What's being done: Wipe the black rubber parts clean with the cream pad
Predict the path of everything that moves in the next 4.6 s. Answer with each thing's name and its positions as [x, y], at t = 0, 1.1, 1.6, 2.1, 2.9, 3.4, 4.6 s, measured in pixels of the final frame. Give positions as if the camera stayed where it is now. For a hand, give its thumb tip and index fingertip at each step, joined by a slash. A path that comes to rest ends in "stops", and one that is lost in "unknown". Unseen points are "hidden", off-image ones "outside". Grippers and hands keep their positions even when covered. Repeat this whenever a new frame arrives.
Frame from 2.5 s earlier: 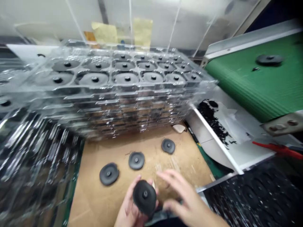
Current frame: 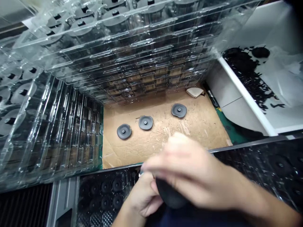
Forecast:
black oval rubber part: [171, 193] [154, 142] [154, 141] [162, 128] [157, 132] [151, 138] [150, 151]
cream triangular pad: hidden [173, 136] [158, 148] [154, 134] [176, 134] [177, 136] [163, 139]
left hand: [169, 177]/[167, 147] [143, 142]/[150, 132] [161, 143]/[156, 130] [165, 137]/[159, 123] [150, 131]/[153, 122] [145, 138]/[144, 128] [143, 153]/[148, 135]
right hand: [161, 169]/[146, 171] [175, 136]/[169, 133] [153, 142]/[144, 146] [164, 132]/[152, 128] [176, 133]/[169, 132] [176, 139]/[174, 133] [167, 149]/[155, 147]

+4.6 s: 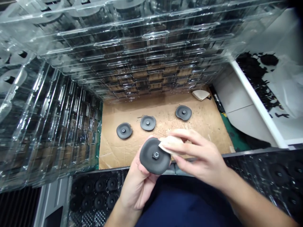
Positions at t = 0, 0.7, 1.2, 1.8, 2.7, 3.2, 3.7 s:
black oval rubber part: [155, 156] [150, 164] [151, 165] [159, 181] [168, 180] [176, 199] [172, 204]
cream triangular pad: [171, 144] [164, 148] [170, 161] [202, 165] outside [197, 200] hidden
left hand: [149, 159]/[152, 138] [141, 166]/[148, 143] [142, 170]/[148, 145] [164, 193]/[157, 155] [173, 212]/[169, 165] [178, 219]/[170, 165] [170, 199]/[173, 168]
right hand: [175, 156]/[163, 153] [172, 164]/[160, 159] [175, 170]/[161, 166] [199, 170]/[190, 154] outside/[160, 226] [200, 201]/[182, 192] [175, 188]/[152, 192]

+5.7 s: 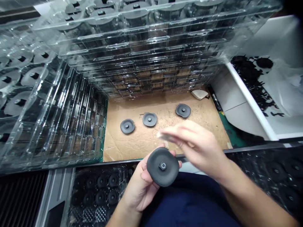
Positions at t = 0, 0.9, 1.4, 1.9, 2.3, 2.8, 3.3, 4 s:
black oval rubber part: [163, 167] [154, 162] [149, 159] [146, 157] [151, 157] [148, 159] [167, 166] outside
cream triangular pad: [167, 137] [165, 163] [157, 169] [149, 175] [171, 164] [169, 132] stops
right hand: [175, 141]/[160, 141] [169, 176]/[150, 180] [170, 149]/[163, 146] [146, 170]/[134, 169] [173, 158]/[160, 159] [173, 153]/[166, 146] [185, 171]/[179, 154] [166, 159]/[165, 153]

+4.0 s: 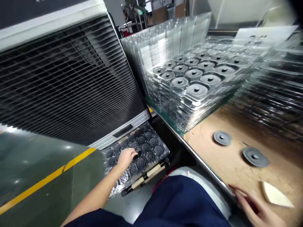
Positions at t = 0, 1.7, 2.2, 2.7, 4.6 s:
black oval rubber part: hidden hidden [277, 201] [275, 207] outside
cream triangular pad: [276, 195] [276, 195] [276, 195] [276, 195] outside

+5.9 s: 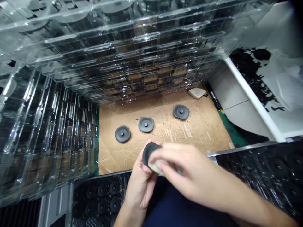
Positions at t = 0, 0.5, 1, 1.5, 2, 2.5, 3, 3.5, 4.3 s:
black oval rubber part: [152, 155] [157, 158] [163, 162] [154, 160] [144, 152] [150, 157] [155, 169] [159, 170] [161, 174]
cream triangular pad: [157, 167] [149, 162] [184, 160] [166, 177] [168, 146] [156, 164] [154, 157] [167, 143] [173, 135]
right hand: [151, 158]/[141, 162] [160, 159]/[146, 157] [182, 166]/[169, 166] [172, 168]/[158, 170] [170, 143]/[164, 141] [151, 161]/[139, 164] [172, 161]/[155, 168] [171, 142]/[159, 144] [174, 136]/[168, 130]

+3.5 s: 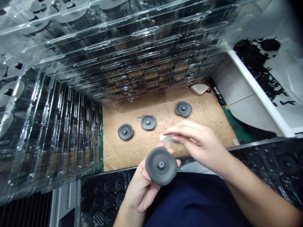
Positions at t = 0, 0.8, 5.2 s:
black oval rubber part: [161, 166] [163, 170] [151, 179]
cream triangular pad: [169, 139] [176, 131] hidden
left hand: [152, 166]/[162, 145] [157, 177]/[163, 151] [132, 188]/[149, 152]
right hand: [173, 138]/[161, 141] [176, 133]/[171, 127] [172, 158]/[165, 154]

